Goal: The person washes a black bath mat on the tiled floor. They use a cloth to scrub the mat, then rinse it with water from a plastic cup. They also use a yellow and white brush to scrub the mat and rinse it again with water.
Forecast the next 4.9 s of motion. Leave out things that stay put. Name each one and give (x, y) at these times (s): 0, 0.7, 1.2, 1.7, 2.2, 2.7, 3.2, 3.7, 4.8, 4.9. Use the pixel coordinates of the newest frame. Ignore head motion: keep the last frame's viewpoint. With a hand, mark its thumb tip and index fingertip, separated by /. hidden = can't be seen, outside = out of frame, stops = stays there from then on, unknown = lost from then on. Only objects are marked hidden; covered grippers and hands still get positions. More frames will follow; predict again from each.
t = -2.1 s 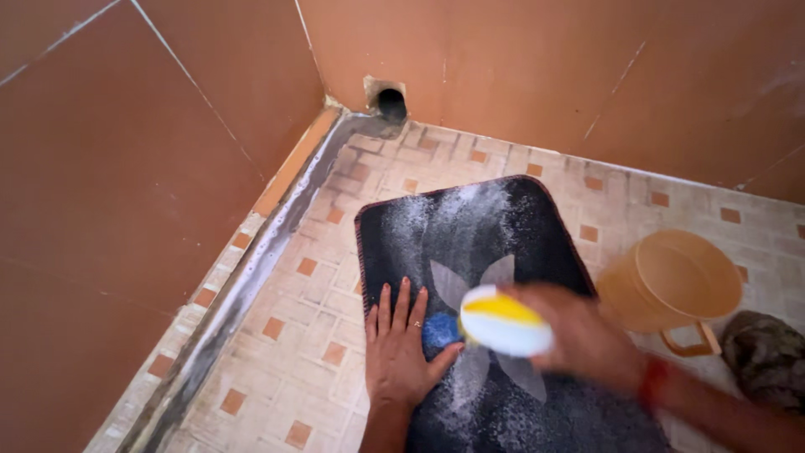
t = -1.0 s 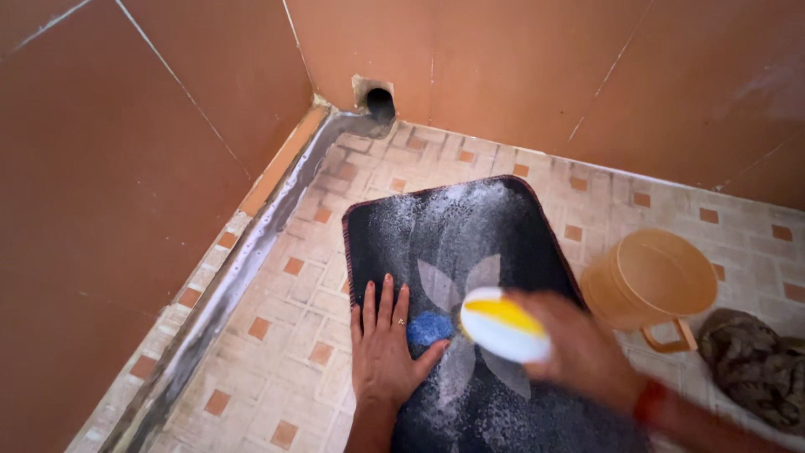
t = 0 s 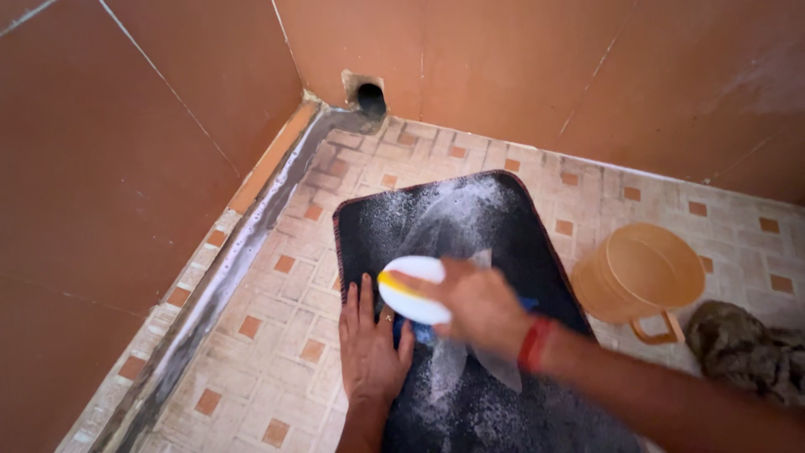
yellow and white scrub brush: (418, 289) (480, 190) (466, 188) (444, 188) (441, 195) (462, 215) (470, 223) (474, 228) (491, 229) (493, 295)
left hand: (407, 325)/(384, 288) (409, 326)/(365, 289) (409, 328)/(366, 291) (410, 328)/(366, 290) (409, 328)/(366, 291) (394, 323)/(369, 289) (392, 321)/(371, 288) (396, 318)/(370, 288) (441, 321)/(425, 285) (439, 321)/(425, 285)
right hand: (439, 327)/(411, 265) (467, 228)/(482, 165) (447, 225)/(468, 163) (438, 214)/(453, 161) (442, 231)/(447, 166) (465, 252)/(471, 186) (476, 258)/(476, 190) (479, 267)/(478, 200) (500, 271)/(494, 208) (512, 334)/(493, 261)

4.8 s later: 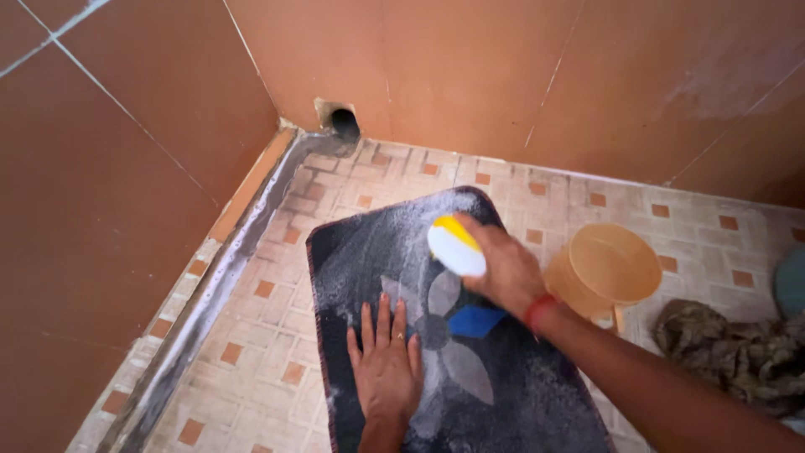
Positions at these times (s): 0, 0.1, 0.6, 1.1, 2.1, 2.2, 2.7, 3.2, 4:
yellow and white scrub brush: (457, 247) (459, 311) (461, 346) (468, 364) (461, 331) (488, 359) (484, 321) (443, 262) (444, 354)
left hand: (413, 338)/(398, 303) (411, 338)/(398, 303) (413, 338)/(399, 302) (414, 335)/(399, 304) (440, 348)/(387, 290) (442, 361)/(387, 290) (421, 336)/(379, 284) (399, 322)/(381, 283) (377, 318)/(354, 288)
right hand: (467, 287)/(459, 225) (479, 348)/(457, 278) (488, 379)/(453, 305) (496, 411)/(452, 339) (478, 375)/(462, 303) (507, 402)/(479, 324) (502, 370)/(493, 299) (452, 305)/(448, 230) (469, 399)/(430, 331)

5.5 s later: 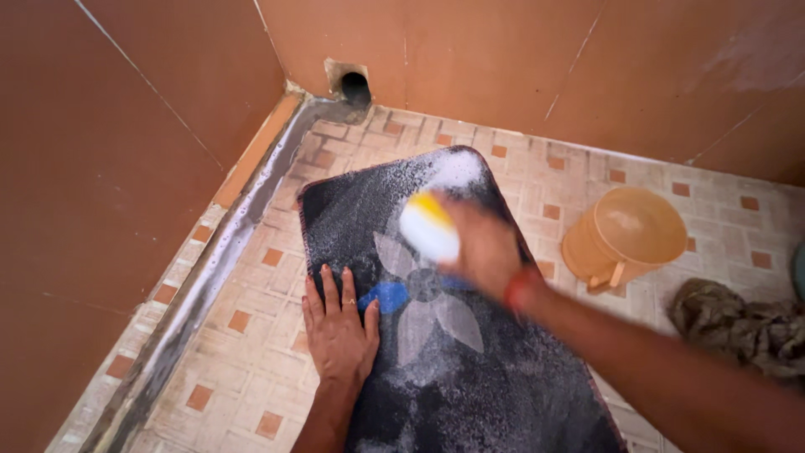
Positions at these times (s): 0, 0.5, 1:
yellow and white scrub brush: (430, 228) (422, 196) (417, 247)
left hand: (376, 303)/(346, 270) (359, 304)/(345, 273) (371, 304)/(359, 270)
right hand: (441, 268)/(438, 192) (432, 235)/(426, 174) (444, 278)/(409, 212)

